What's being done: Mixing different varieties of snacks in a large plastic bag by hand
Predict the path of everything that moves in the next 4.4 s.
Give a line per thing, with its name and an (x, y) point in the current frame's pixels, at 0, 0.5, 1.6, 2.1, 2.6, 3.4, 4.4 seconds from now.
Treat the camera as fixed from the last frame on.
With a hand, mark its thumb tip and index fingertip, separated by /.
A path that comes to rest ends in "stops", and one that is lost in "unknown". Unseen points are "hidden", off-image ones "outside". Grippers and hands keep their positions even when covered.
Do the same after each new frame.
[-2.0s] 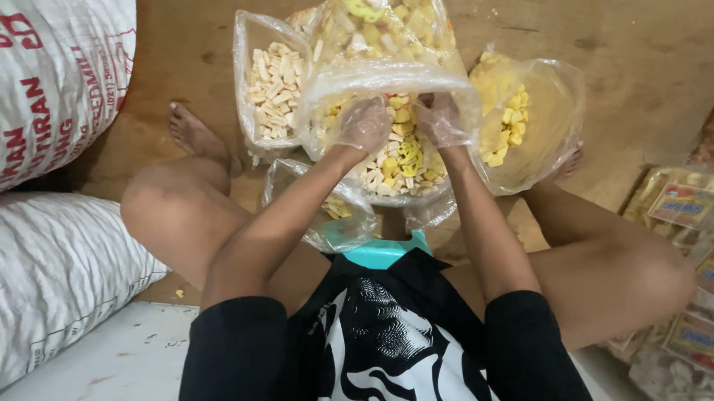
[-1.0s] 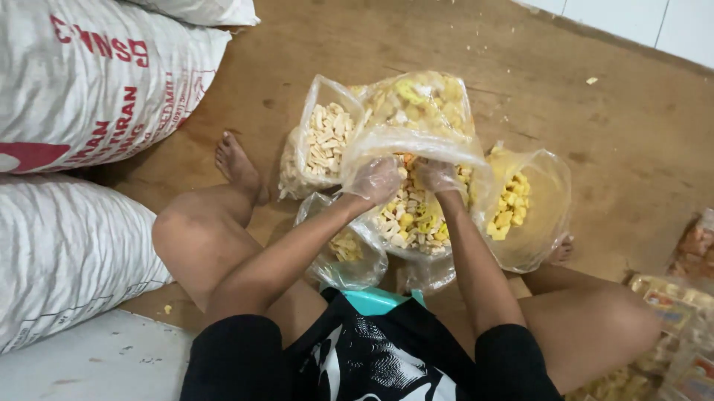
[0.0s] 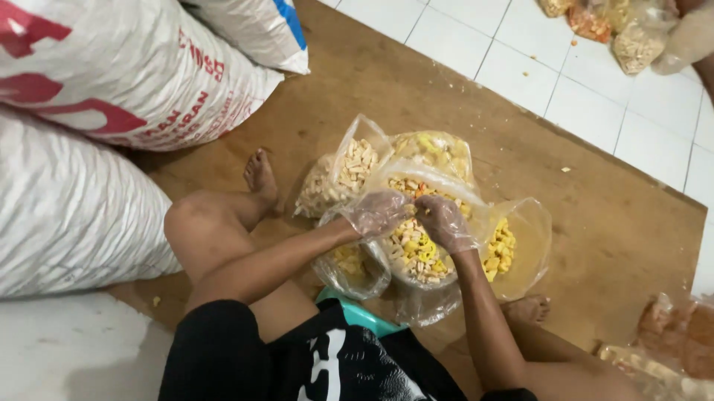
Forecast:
large clear plastic bag of mixed snacks: (424, 209) (424, 209) (424, 209) (424, 209) (431, 190) (430, 198) (426, 195)
handful of tan snack chips: (411, 207) (360, 251) hidden hidden hidden hidden hidden
left hand: (394, 218)/(395, 218) (354, 235)/(357, 234) (406, 205)/(402, 218) (412, 199)/(409, 202) (430, 174)/(424, 180) (424, 167)/(421, 180) (410, 258)/(407, 259)
right hand: (414, 212)/(412, 207) (360, 254)/(362, 249) (419, 214)/(416, 209) (451, 204)/(445, 198) (458, 190)/(454, 184) (456, 171)/(458, 168) (465, 183)/(471, 183)

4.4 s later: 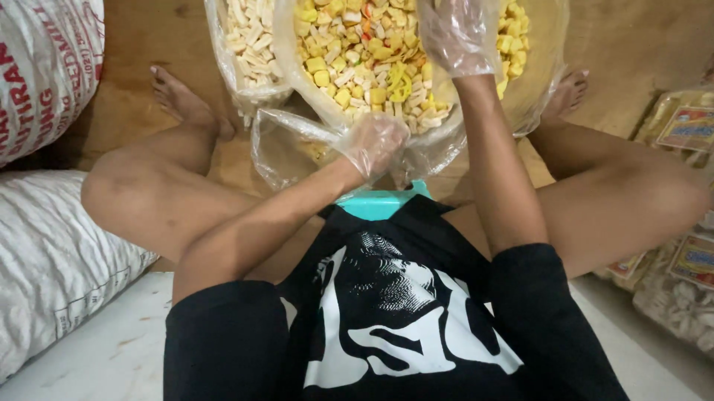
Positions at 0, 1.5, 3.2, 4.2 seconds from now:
large clear plastic bag of mixed snacks: (379, 53) (385, 33) (395, 36) (397, 49)
small crumpled clear plastic bag: (433, 158) (437, 160) (458, 159) (444, 166)
left hand: (396, 143)/(393, 145) (400, 141)/(386, 144) (427, 146)/(456, 125) (427, 137)/(401, 95)
right hand: (427, 7)/outside (474, 96)/(457, 117) (460, 158)/(482, 151) (461, 143)/(496, 135)

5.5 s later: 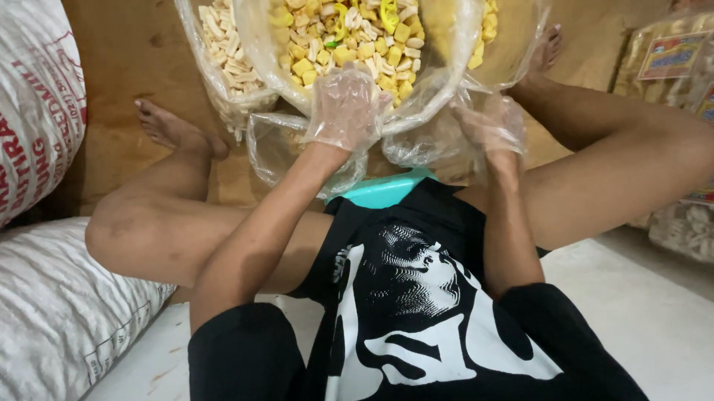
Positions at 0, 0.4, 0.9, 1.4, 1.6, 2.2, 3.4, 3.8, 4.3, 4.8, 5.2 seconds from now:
large clear plastic bag of mixed snacks: (353, 49) (351, 25) stops
handful of yellow snack cubes: hidden hidden hidden hidden (350, 17) outside hidden hidden hidden hidden hidden
left hand: (383, 96)/(363, 92) (332, 88)/(338, 95) (334, 79)/(346, 68) (342, 52)/(346, 58) (347, 28)/(352, 29) outside outside (358, 21)/(366, 20) (358, 40)/(358, 46) (357, 40)/(355, 36) (352, 51)/(353, 48)
right hand: (449, 103)/(472, 121) (406, 62)/(414, 62) (361, 71)/(359, 60) (368, 41)/(350, 37) (358, 29)/(347, 3) outside outside (403, 33)/(402, 40) (382, 35)/(383, 33) (379, 41)/(381, 37) (361, 50)/(360, 35)

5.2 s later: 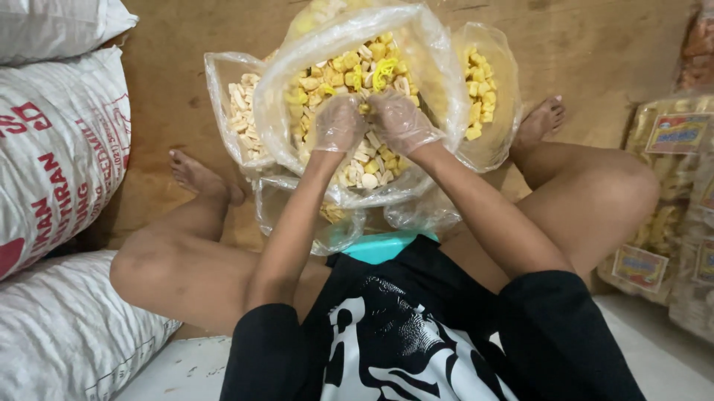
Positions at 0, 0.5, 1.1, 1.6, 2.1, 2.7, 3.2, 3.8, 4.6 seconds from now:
handful of yellow snack cubes: (364, 107) (399, 96) (504, 82) hidden hidden hidden hidden hidden hidden
handful of yellow snack cubes: hidden hidden hidden hidden hidden hidden hidden (391, 83) (513, 82)
left hand: (361, 124)/(362, 121) (390, 105)/(393, 79) (468, 79)/(478, 45) (440, 57)/(450, 40) (377, 89)/(382, 90) (383, 138)/(383, 138) (389, 144)/(386, 144) (382, 93)/(383, 90) (505, 71)/(505, 41)
right hand: (369, 124)/(368, 111) (400, 105)/(398, 81) (499, 104)/(507, 82) (497, 101)/(515, 72) (402, 131)/(397, 125) (392, 137)/(397, 136) (395, 135)/(401, 136) (395, 89)/(393, 82) (528, 95)/(527, 71)

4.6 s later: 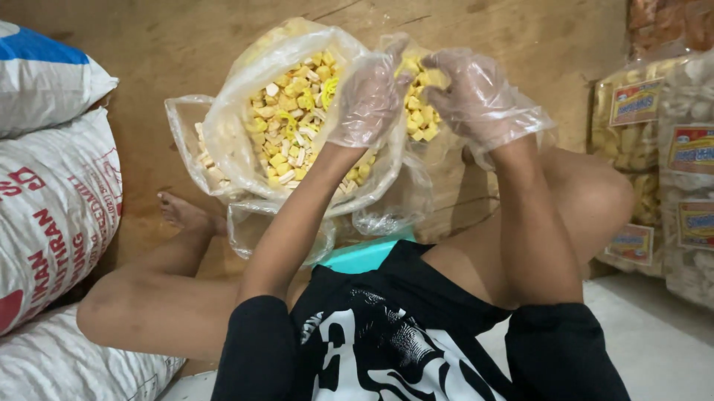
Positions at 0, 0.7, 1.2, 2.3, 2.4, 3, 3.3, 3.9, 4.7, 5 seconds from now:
handful of yellow snack cubes: hidden hidden hidden hidden hidden (316, 102) (325, 93) (411, 60) hidden hidden
left hand: (407, 67)/(406, 40) (321, 106)/(330, 106) (329, 137)/(324, 136) (335, 118)/(332, 106) (332, 118)/(329, 106) (322, 111)/(318, 100) (329, 114)/(325, 101) (398, 73)/(405, 79) (354, 55)/(366, 65) (317, 89)/(322, 89)
right hand: (428, 85)/(423, 63) (342, 115)/(340, 122) (341, 133)/(344, 128) (341, 127)/(340, 116) (342, 127)/(341, 115) (314, 116)/(305, 89) (325, 107)/(312, 75) (416, 66)/(405, 59) (416, 65)/(418, 40) (373, 82)/(370, 62)

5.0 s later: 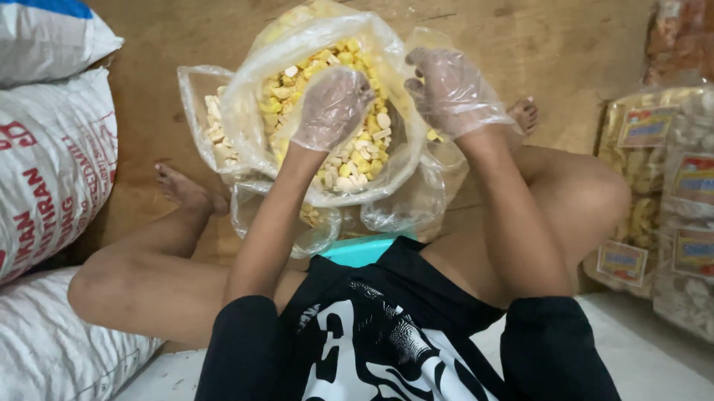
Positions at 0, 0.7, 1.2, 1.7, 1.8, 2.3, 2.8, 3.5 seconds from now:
left hand: (352, 81)/(358, 82) (291, 102)/(296, 96) (306, 76)/(315, 66) (332, 69)/(339, 76) (330, 67)/(338, 76) (333, 79)/(336, 91) (325, 116)/(327, 115) (310, 122)/(301, 113)
right hand: (414, 82)/(412, 61) (360, 118)/(361, 67) (360, 104)/(369, 66) (350, 104)/(356, 87) (345, 104)/(351, 83) (346, 110)/(340, 93) (338, 118)/(333, 107) (340, 113)/(338, 107)

